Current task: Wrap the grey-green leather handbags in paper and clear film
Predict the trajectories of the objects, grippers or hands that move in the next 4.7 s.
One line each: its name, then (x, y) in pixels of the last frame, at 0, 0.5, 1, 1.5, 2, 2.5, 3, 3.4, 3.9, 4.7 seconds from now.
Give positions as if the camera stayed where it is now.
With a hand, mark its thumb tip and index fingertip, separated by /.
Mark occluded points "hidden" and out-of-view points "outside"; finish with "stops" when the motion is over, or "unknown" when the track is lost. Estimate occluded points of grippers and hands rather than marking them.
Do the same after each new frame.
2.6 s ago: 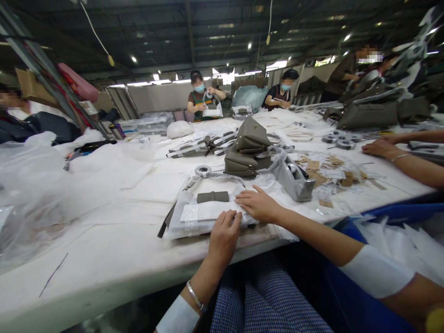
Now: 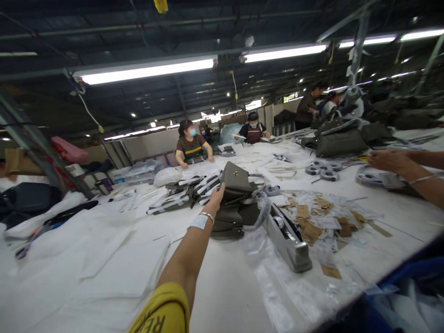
grey-green handbag with gold clasp: (237, 180) (218, 193) (181, 218) outside outside (194, 329) outside (184, 331) (184, 331) (196, 329)
thin white paper sheet: hidden hidden hidden hidden hidden (111, 283) (112, 274) (106, 278) (132, 291) (186, 318)

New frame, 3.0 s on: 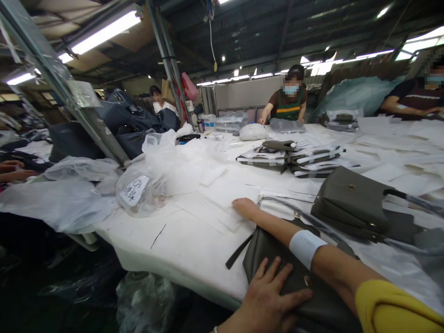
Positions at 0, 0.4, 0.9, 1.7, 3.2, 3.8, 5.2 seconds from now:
thin white paper sheet: (225, 192) (233, 195) (255, 216) (313, 272) stops
left hand: (302, 321)/(314, 293) (298, 317)/(312, 292) (290, 312)/(309, 295) (290, 312)/(300, 291) (305, 291)/(307, 267) (299, 301)/(306, 276) (297, 299)/(311, 285)
right hand: (237, 206)/(235, 208) (259, 187)/(246, 182) unknown

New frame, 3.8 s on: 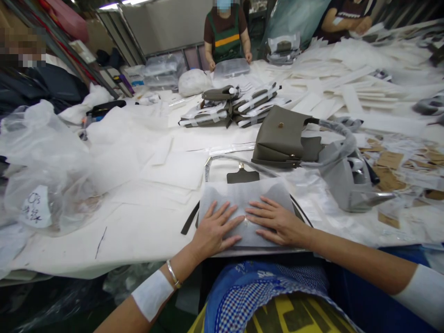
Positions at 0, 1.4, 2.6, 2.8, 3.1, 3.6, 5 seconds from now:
thin white paper sheet: (246, 214) (245, 213) (246, 214) (245, 213) (244, 207) (244, 204) hidden
left hand: (239, 238)/(244, 217) (238, 237)/(247, 222) (238, 237)/(245, 214) (238, 237)/(243, 214) (231, 221)/(235, 210) (238, 206)/(231, 193) unknown
right hand: (259, 232)/(245, 218) (257, 230)/(243, 215) (258, 235)/(245, 213) (258, 236)/(245, 213) (259, 224)/(250, 210) (254, 200)/(255, 193) unknown

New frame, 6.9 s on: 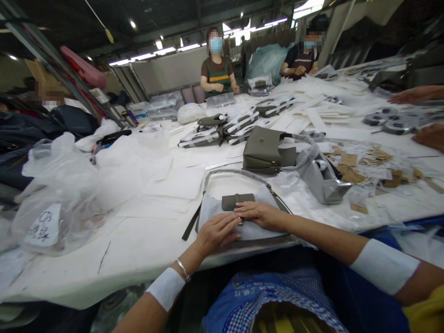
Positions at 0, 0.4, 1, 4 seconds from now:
left hand: (238, 236)/(242, 222) (235, 237)/(245, 231) stops
right hand: (245, 219)/(234, 218) (241, 218)/(236, 221) (254, 207)/(247, 201) (212, 149)/(205, 138)

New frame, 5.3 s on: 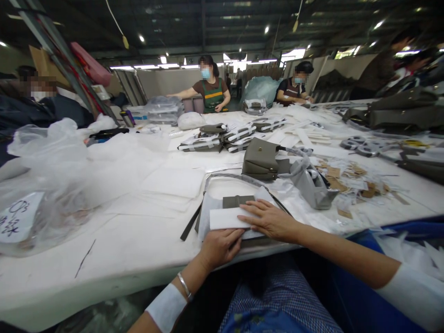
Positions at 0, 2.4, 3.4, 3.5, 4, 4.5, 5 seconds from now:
white foam strip: (234, 218) (241, 216) (244, 212) (242, 211) (242, 214) (244, 215) (239, 216)
left hand: (240, 241)/(245, 231) (239, 232)/(250, 218) (247, 239)/(248, 211) (245, 237)/(249, 212) (249, 234)/(253, 217) (250, 231)/(259, 217) (245, 231)/(255, 217)
right hand: (251, 228)/(238, 218) outside (266, 237)/(257, 231) (272, 243)/(258, 234) (273, 227)/(259, 218) (295, 246)/(292, 232) (285, 236)/(284, 220)

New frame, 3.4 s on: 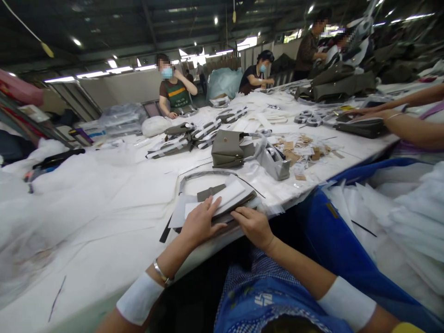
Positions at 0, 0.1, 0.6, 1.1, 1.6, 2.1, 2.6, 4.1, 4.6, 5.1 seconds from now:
white foam strip: (215, 201) (214, 201) (215, 204) (217, 203) (212, 205) (207, 200) hidden (206, 199) (211, 207) (213, 209)
clear film strip: hidden hidden hidden hidden hidden (268, 188) (266, 192) (243, 226) (241, 228) (230, 191)
left hand: (223, 223)/(219, 199) (221, 222)/(220, 200) (224, 218)/(225, 203) (225, 216)/(230, 201) (220, 218)/(225, 202) (220, 215)/(217, 199) unknown
right hand: (237, 217)/(229, 214) (242, 220)/(230, 216) (243, 207)/(229, 203) (261, 216)/(257, 205) (249, 210)/(248, 198) (245, 207)/(243, 192) (268, 195)/(265, 196) (240, 208)/(237, 212) (241, 210)/(226, 202) (215, 184)/(219, 182)

